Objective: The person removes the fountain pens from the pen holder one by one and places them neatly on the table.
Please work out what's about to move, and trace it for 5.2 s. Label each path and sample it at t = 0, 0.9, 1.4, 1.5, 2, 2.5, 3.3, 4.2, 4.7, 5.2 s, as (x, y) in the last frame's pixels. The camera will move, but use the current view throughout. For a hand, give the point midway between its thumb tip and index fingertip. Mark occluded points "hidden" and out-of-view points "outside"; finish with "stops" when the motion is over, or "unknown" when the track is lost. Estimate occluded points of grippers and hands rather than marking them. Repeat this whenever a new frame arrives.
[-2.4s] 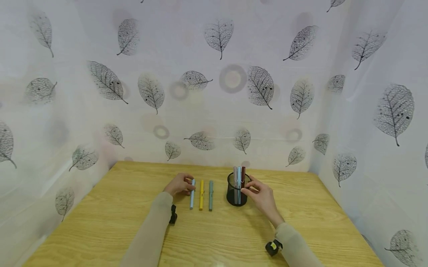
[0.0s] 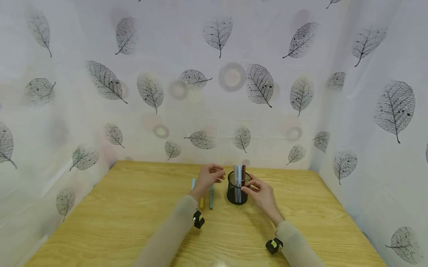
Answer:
grayish mauve fountain pen: (236, 182) (236, 182) (236, 182) (236, 182) (236, 183) (236, 182) (235, 180) (227, 169) (219, 168) (213, 172)
left hand: (224, 171) (234, 166) (236, 166) (236, 166) (237, 168) (238, 171) (234, 167) (226, 157) (218, 155) (212, 159)

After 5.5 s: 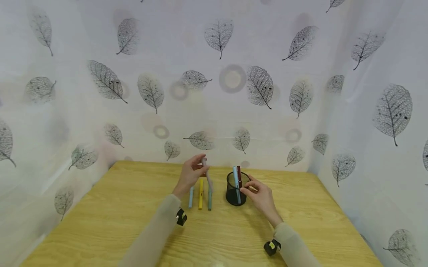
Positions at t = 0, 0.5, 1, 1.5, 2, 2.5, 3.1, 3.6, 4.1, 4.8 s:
grayish mauve fountain pen: (207, 174) (202, 180) (192, 181) (186, 186) (183, 187) (185, 189) (184, 190) stops
left hand: (207, 161) (202, 166) (194, 168) (189, 173) (185, 176) (186, 179) (186, 182) (187, 183) (185, 182) (183, 178)

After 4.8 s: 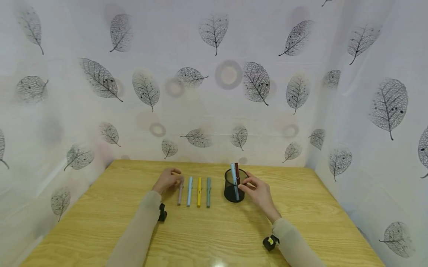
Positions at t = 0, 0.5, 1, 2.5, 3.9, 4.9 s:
left hand: (181, 176) (184, 171) (192, 171) (217, 170) (233, 165) (234, 167)

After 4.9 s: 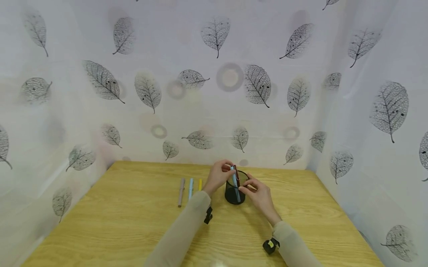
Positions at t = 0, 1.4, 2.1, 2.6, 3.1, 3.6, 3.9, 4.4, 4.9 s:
light blue fountain pen: (236, 184) (233, 179) (223, 170) (217, 166) (213, 173) (203, 174) (198, 177) (192, 178) (186, 180)
left hand: (235, 169) (230, 164) (218, 156) (208, 153) (207, 157) (201, 160) (198, 165) (194, 166) (187, 167)

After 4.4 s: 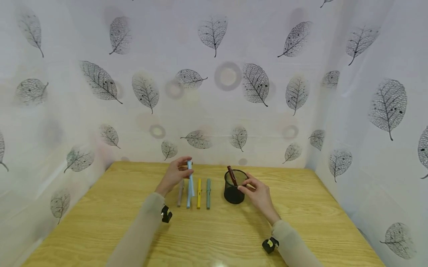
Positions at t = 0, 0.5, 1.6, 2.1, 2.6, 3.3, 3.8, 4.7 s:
light blue fountain pen: (191, 178) (185, 180) (173, 184) (171, 188) (171, 189) stops
left hand: (192, 165) (185, 167) (175, 172) (173, 178) (173, 180) (174, 182) (173, 182) (174, 176)

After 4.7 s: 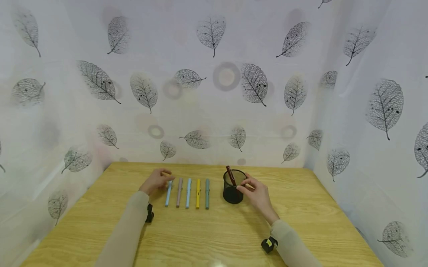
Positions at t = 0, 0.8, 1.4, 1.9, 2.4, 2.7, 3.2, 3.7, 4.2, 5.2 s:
left hand: (173, 176) (184, 170) (195, 170) (203, 170) (210, 171) (213, 172) (220, 170) (225, 169) (229, 167) (232, 170)

